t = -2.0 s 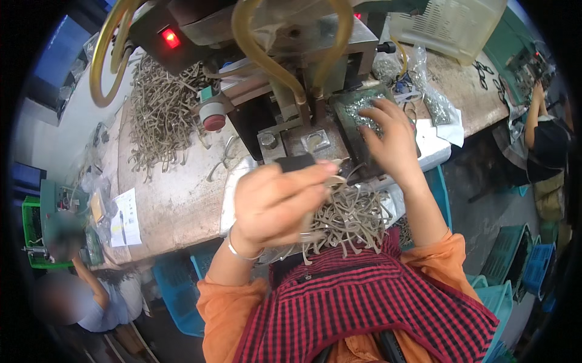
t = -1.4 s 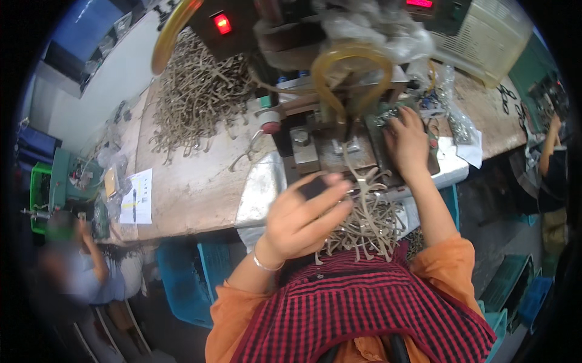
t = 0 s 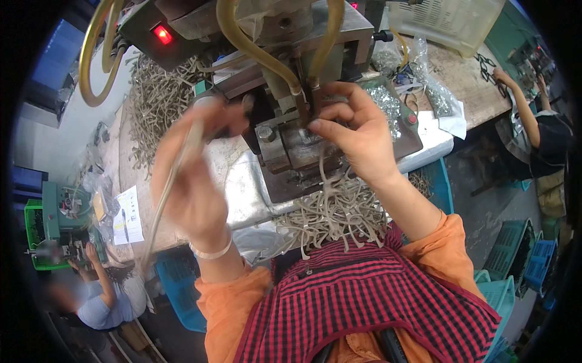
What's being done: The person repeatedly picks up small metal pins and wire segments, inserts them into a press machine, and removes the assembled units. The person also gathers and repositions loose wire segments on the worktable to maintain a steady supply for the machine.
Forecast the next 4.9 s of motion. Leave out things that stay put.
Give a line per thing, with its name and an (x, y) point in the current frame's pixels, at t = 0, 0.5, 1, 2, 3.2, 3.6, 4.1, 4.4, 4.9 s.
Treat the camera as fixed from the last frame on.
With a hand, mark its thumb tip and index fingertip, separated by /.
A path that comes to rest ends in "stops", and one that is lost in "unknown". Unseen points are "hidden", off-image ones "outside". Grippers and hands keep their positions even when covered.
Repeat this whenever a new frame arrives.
grey forked wire segment: (189, 150) (334, 177) (341, 174) (331, 175) hidden hidden hidden hidden hidden
grey forked wire segment: hidden hidden hidden (188, 152) (347, 164) (332, 173) (332, 173) (332, 173) hidden
grey forked wire segment: hidden hidden hidden hidden (216, 156) (216, 156) (205, 148) (217, 158) (257, 164)
left hand: (176, 163)/(195, 104) (323, 158)/(358, 169) (328, 152)/(362, 164) (195, 158)/(188, 156) (334, 190)/(344, 179) (184, 150)/(182, 140) (212, 153)/(210, 149) (212, 154)/(212, 155) (246, 176)/(239, 168)
right hand: (317, 127)/(319, 93) (380, 121)/(384, 114) (366, 105)/(364, 97) (354, 126)/(350, 118) (386, 112)/(385, 107) (376, 110)/(375, 102) (395, 134)/(394, 126) (321, 124)/(327, 93) (320, 139)/(321, 90)

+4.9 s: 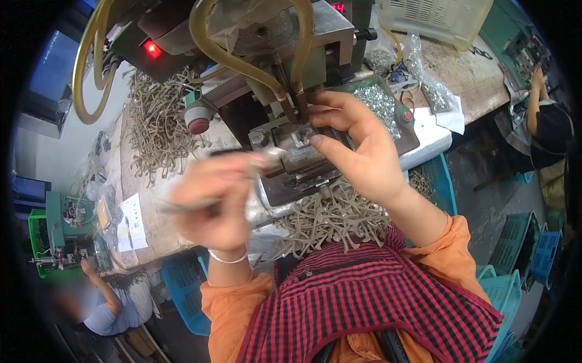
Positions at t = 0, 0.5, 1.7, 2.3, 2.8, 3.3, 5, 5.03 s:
grey forked wire segment: (250, 168) (345, 164) (329, 175) hidden hidden hidden hidden hidden
grey forked wire segment: hidden hidden (205, 148) (237, 152) (337, 165) (335, 175) hidden hidden
left hand: (239, 180)/(231, 173) (333, 190)/(337, 184) (203, 147)/(203, 145) (224, 167)/(211, 161) (322, 187)/(331, 180) (322, 239)/(336, 230) (161, 136)/(184, 130) (160, 134)/(182, 129)
right hand: (315, 141)/(315, 92) (380, 117)/(382, 113) (345, 120)/(343, 109) (320, 143)/(322, 92) (378, 118)/(380, 113) (375, 113)/(374, 108) (182, 106)/(198, 91) (192, 95)/(208, 85)

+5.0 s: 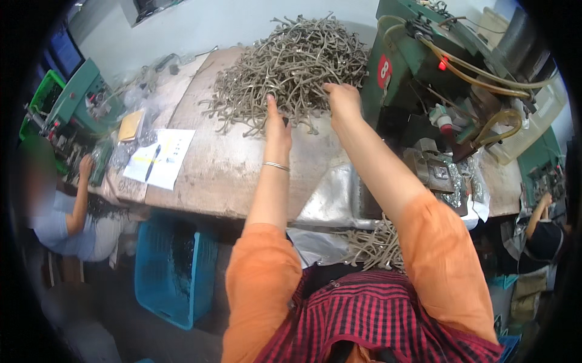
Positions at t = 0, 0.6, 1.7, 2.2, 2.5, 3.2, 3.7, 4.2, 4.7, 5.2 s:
pile of grey wire segments: (291, 73) (285, 75) (275, 87) (285, 90) (288, 100) (282, 109) (296, 107) stops
grey forked wire segment: hidden hidden hidden hidden hidden hidden hidden hidden (428, 198) (456, 198)
left hand: (269, 96)/(277, 107) (281, 83)/(278, 96) (249, 134)/(251, 137) (229, 89)/(224, 87) (257, 115)/(250, 104) (246, 162)/(235, 149) (308, 256)/(318, 245) (293, 173)/(286, 160) (408, 214)/(417, 211) (440, 207)/(453, 204)
right hand: (331, 86)/(340, 87) (338, 64)/(339, 77) (336, 89)/(340, 90) (263, 83)/(262, 64) (303, 86)/(301, 72) (307, 89)/(309, 76) (415, 250)/(412, 236) (454, 215)/(455, 209) (443, 186)/(446, 183) (465, 179)/(463, 173)

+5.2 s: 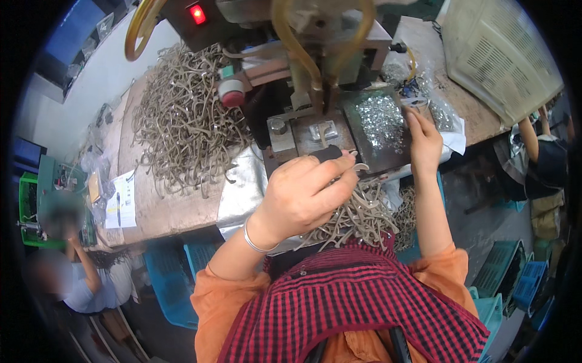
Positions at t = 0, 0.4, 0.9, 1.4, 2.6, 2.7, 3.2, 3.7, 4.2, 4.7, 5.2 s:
grey forked wire segment: (353, 165) (340, 163) (342, 165) (342, 165) hidden hidden hidden hidden hidden hidden hidden
grey forked wire segment: hidden hidden hidden hidden hidden hidden hidden (215, 164) (224, 157) (338, 161) (355, 162)
left hand: (339, 180)/(352, 174) (331, 199)/(342, 183) (214, 111)/(209, 114) (179, 131)/(184, 136) (356, 186)/(340, 179) (358, 185)/(342, 178) (188, 137)/(179, 135) (203, 144)/(207, 147) (211, 152)/(209, 147) (316, 177)/(322, 177) (333, 185)/(347, 178)
right hand: (411, 115)/(408, 107) (386, 106)/(385, 98) (384, 115)/(383, 111) (363, 116)/(363, 107) (376, 132)/(378, 125) (370, 132)/(367, 120) (385, 120)/(384, 111) (409, 147)/(408, 140) (330, 125)/(339, 93) (364, 125)/(364, 108) (362, 111)/(363, 102)

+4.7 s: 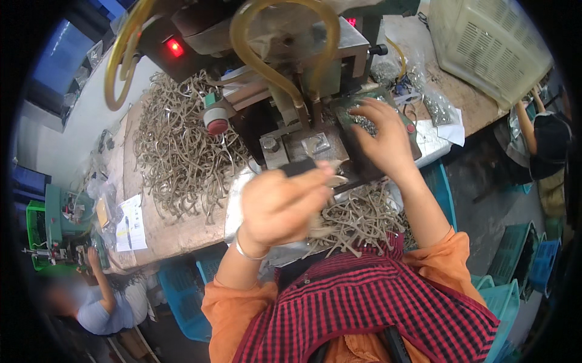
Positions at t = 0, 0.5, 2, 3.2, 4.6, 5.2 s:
grey forked wire segment: (333, 172) (350, 171) (331, 186) hidden hidden hidden
grey forked wire segment: hidden hidden (210, 174) (350, 174) hidden hidden
left hand: (312, 190)/(317, 190) (330, 196)/(343, 188) (200, 165)/(188, 162) (178, 173)/(172, 166) (199, 147)/(201, 142) (137, 118)/(140, 110)
right hand: (358, 131)/(356, 115) (356, 116)/(355, 107) (317, 136)/(328, 92) (380, 122)/(380, 117) (340, 144)/(341, 113) (404, 152)/(404, 142)

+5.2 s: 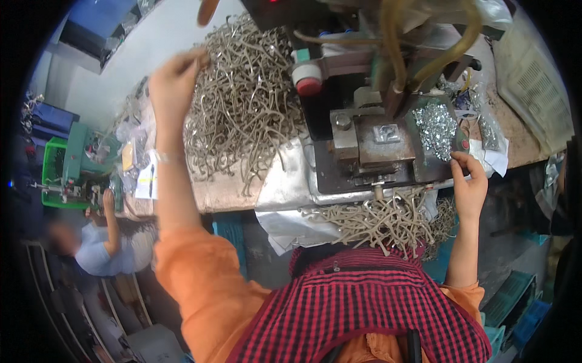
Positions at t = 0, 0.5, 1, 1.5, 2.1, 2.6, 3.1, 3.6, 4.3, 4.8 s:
grey forked wire segment: (206, 62) (410, 172) (406, 174) (404, 172) (404, 172) hidden hidden hidden hidden hidden
grey forked wire segment: hidden hidden hidden hidden (275, 131) (298, 125) (284, 99) (311, 125) (398, 166) (413, 170)
left hand: (197, 59)/(201, 53) (401, 188)/(406, 182) (388, 200)/(396, 189) (272, 98)/(263, 103) (268, 115)/(269, 117) (327, 122)/(311, 111) (320, 95)/(296, 78) (338, 136)/(324, 122) (392, 185)/(409, 184) (213, 163)/(211, 157)
right hand: (455, 166)/(458, 157) (442, 134)/(447, 131) (446, 122)/(444, 113) (432, 130)/(432, 122) (399, 125)/(406, 99) (383, 128)/(397, 95) (389, 132)/(405, 100) (406, 135)/(413, 102) (431, 119)/(434, 118) (449, 132)/(450, 124)

